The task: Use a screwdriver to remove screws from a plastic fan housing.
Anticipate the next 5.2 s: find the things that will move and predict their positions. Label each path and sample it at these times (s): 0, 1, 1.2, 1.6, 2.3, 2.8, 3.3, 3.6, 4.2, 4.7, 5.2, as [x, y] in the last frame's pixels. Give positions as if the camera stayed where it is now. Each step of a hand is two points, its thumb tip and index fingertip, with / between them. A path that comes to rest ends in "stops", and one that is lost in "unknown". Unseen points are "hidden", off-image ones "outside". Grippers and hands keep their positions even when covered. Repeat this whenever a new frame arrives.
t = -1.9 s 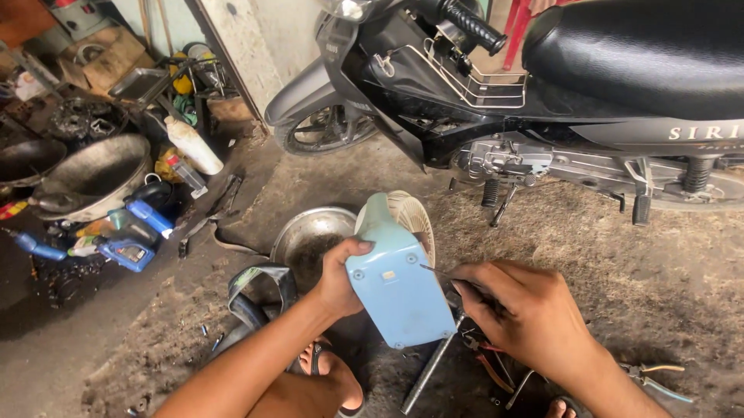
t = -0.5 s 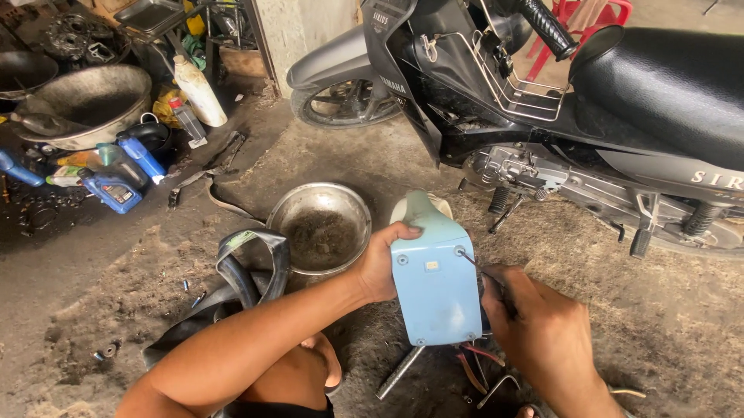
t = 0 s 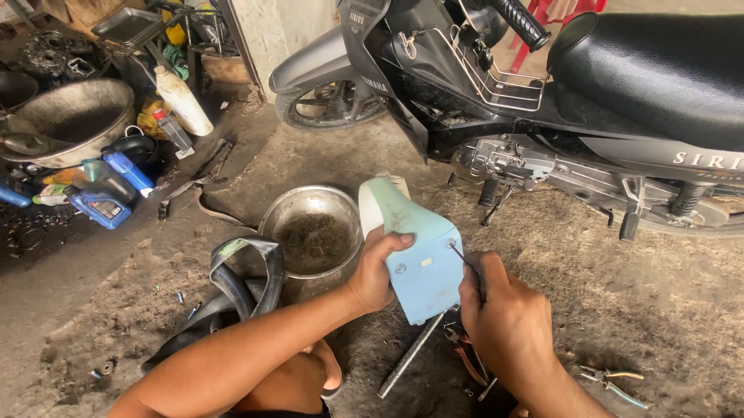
small blue and white plastic fan: [409, 242] [394, 238] [392, 240] [391, 245] [378, 213] [370, 201] [365, 201] [356, 196] [352, 206] [365, 220] [356, 223]
black-handled screwdriver: [472, 271] [458, 251] [451, 246] [451, 256] [454, 265] [452, 263] [444, 265] [440, 250] [431, 245] [447, 240] [427, 252]
left hand: [403, 244]/[416, 237] [409, 227]/[406, 230] [412, 229]/[406, 232] [410, 233]/[407, 236] [412, 252]/[415, 245] [416, 256]/[414, 253] [414, 258]/[406, 256] [405, 252]/[409, 242] [411, 245]/[400, 247] [393, 235]/[388, 232] [401, 242]/[394, 245]
right hand: [471, 276]/[476, 267] [461, 259]/[464, 255] [464, 260]/[467, 265] [458, 269]/[467, 267] [458, 283]/[448, 270] [452, 282]/[449, 273] [443, 279]/[438, 270] [438, 263]/[432, 255] [441, 257]/[440, 243] [442, 236]/[438, 246] [434, 264]/[432, 252]

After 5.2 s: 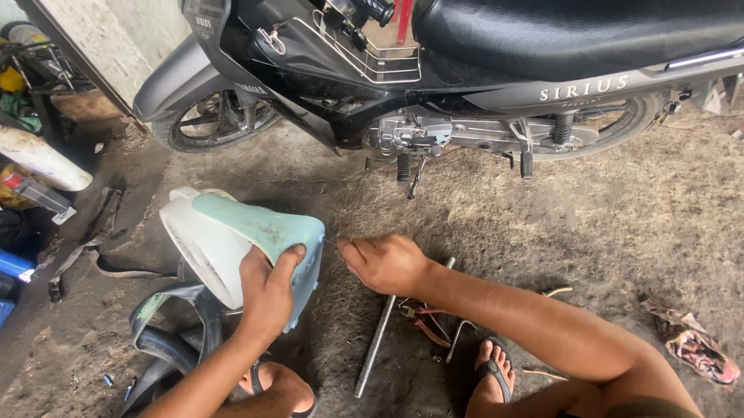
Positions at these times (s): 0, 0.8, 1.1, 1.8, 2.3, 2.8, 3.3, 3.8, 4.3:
small blue and white plastic fan: [244, 244] [256, 239] [275, 239] [290, 247] [299, 249] [302, 245] [303, 241] [313, 237] [332, 203]
black-handled screwdriver: [338, 242] [342, 250] [364, 253] [360, 254] [359, 257] [353, 244] [378, 272] [378, 280] hidden
left hand: [300, 245]/[295, 251] [315, 261]/[308, 263] [317, 261]/[318, 254] [329, 264]/[331, 258] [324, 257]/[320, 255] [286, 232]/[286, 237] [235, 218]/[260, 208] [252, 220]/[295, 187] [276, 217]/[297, 206]
right hand: [348, 251]/[343, 239] [365, 268]/[343, 241] [360, 266]/[360, 271] [369, 270]/[373, 279] [357, 255]/[357, 262] [360, 259]/[368, 253] [378, 239]/[369, 264] [376, 235]/[349, 264] [384, 227]/[385, 241]

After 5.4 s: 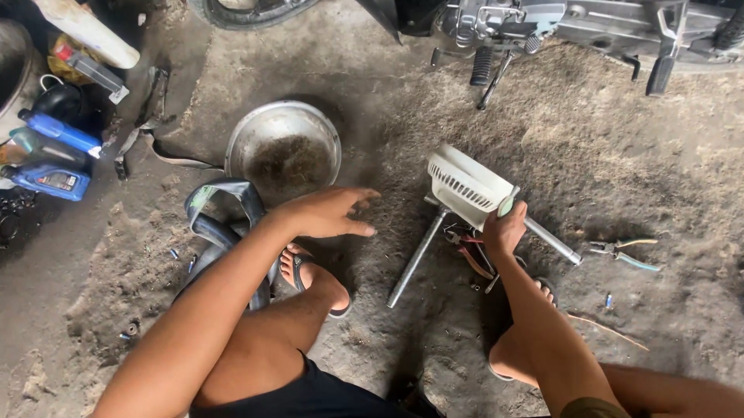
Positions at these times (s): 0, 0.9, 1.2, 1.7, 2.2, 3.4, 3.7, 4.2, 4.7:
small blue and white plastic fan: [471, 186] [470, 182] [471, 173] [418, 161] [390, 167] [407, 222] [409, 223] [420, 205] [411, 189]
left hand: [371, 231]/[372, 194] [369, 231]/[370, 202] [370, 228]/[370, 201] [385, 203]/[361, 165] [379, 171]/[373, 162] [408, 240]/[399, 218] [402, 211]/[405, 198] [375, 138]/[406, 167] [369, 124]/[392, 143]
right hand: [496, 212]/[510, 208] [495, 203]/[507, 201] [493, 198]/[499, 203] [441, 192]/[437, 205] [424, 180]/[420, 203] [416, 161]/[422, 181] [418, 152]/[427, 174] [441, 115]/[448, 142] [428, 76]/[438, 106]

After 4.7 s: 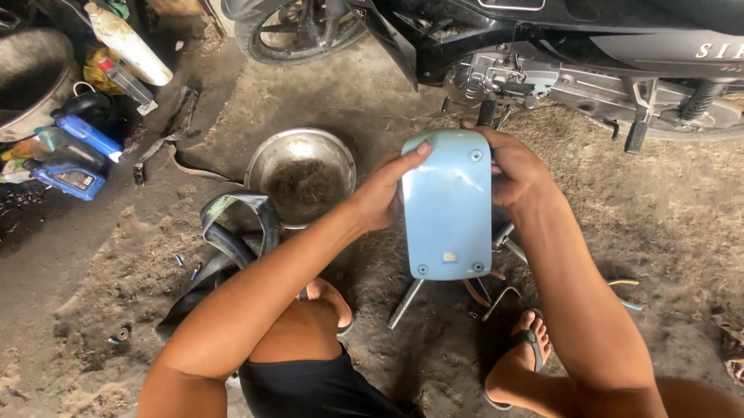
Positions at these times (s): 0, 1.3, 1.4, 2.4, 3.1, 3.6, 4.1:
small blue and white plastic fan: [448, 203] [430, 202] [430, 203] [425, 188] [426, 204] [469, 162] [457, 162]
left hand: [430, 143]/[439, 164] [415, 151]/[416, 178] [415, 152]/[416, 179] [395, 139]/[404, 161] [391, 136]/[411, 159] [438, 203]/[432, 163] [433, 206]/[423, 176]
right hand: [467, 120]/[473, 143] [475, 146]/[463, 174] [476, 149]/[461, 176] [437, 191]/[443, 177] [431, 194]/[443, 193] [507, 158]/[502, 171] [505, 180]/[494, 188]

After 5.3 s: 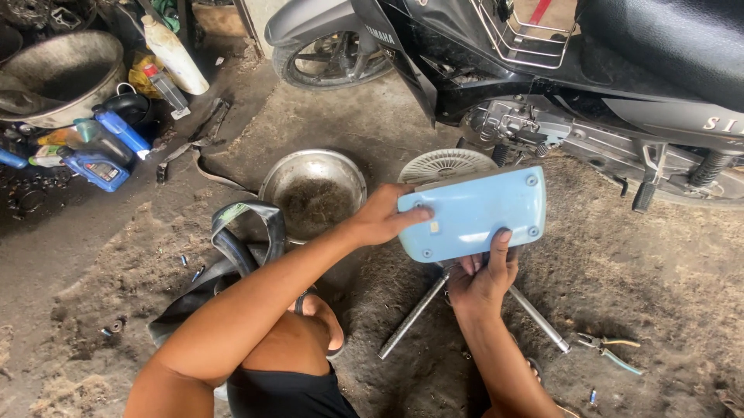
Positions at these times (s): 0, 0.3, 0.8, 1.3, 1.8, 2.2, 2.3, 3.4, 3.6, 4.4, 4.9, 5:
small blue and white plastic fan: [467, 207] [439, 219] [419, 244] [417, 258] [398, 291] [418, 262] [439, 246] [458, 252] [462, 251] [453, 228] [483, 213] [485, 215]
black-handled screwdriver: hidden hidden hidden [374, 323] hidden hidden hidden hidden hidden [479, 238] [521, 253] [519, 257]
left hand: [433, 215]/[422, 219] [406, 175]/[390, 207] [411, 189]/[377, 214] [422, 200]/[385, 221] [435, 237]/[393, 243] [415, 170]/[413, 178] [412, 170]/[408, 193] [459, 244]/[466, 215] [459, 247]/[471, 213] [441, 182]/[461, 192] [485, 179]/[492, 192] [479, 180]/[493, 190]
right hand: [511, 227]/[504, 239] [463, 250]/[461, 257] [429, 277]/[416, 275] [358, 318]/[363, 329] [399, 298]/[417, 282] [420, 261]/[439, 260] [442, 249]/[461, 248] [457, 249]/[476, 242] [464, 253]/[482, 245] [499, 257]/[486, 232] [517, 260]/[507, 255] [518, 262]/[505, 258]

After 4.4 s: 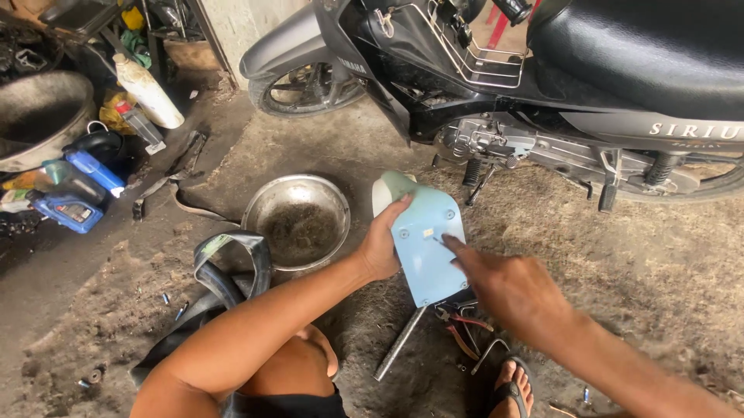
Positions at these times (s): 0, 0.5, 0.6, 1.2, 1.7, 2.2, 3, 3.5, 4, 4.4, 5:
small blue and white plastic fan: [423, 238] [449, 222] [451, 223] [453, 240] [435, 230] [424, 227] [434, 236] [432, 245] [432, 252] [427, 261] [437, 260]
black-handled screwdriver: [448, 245] [487, 255] [485, 259] [485, 275] [479, 275] [480, 281] [481, 292] [477, 292] [464, 288] [470, 293] [474, 294]
left hand: [407, 197]/[427, 204] [446, 190]/[454, 202] [441, 192]/[455, 199] [445, 223]/[460, 224] [441, 230]/[452, 218] [427, 236]/[454, 214] [442, 251]/[464, 222] [440, 252]/[445, 240] [446, 245]/[444, 241] [458, 250]/[459, 257] [455, 238]/[451, 236]
right hand: [467, 260]/[453, 238] [483, 261]/[475, 258] [485, 263]/[473, 261] [480, 281]/[475, 270] [478, 282]/[475, 272] [478, 279]/[475, 279] [470, 294]/[472, 291] [469, 298]/[471, 292] [470, 310]/[474, 305] [478, 304]/[473, 298] [470, 304]/[473, 294]

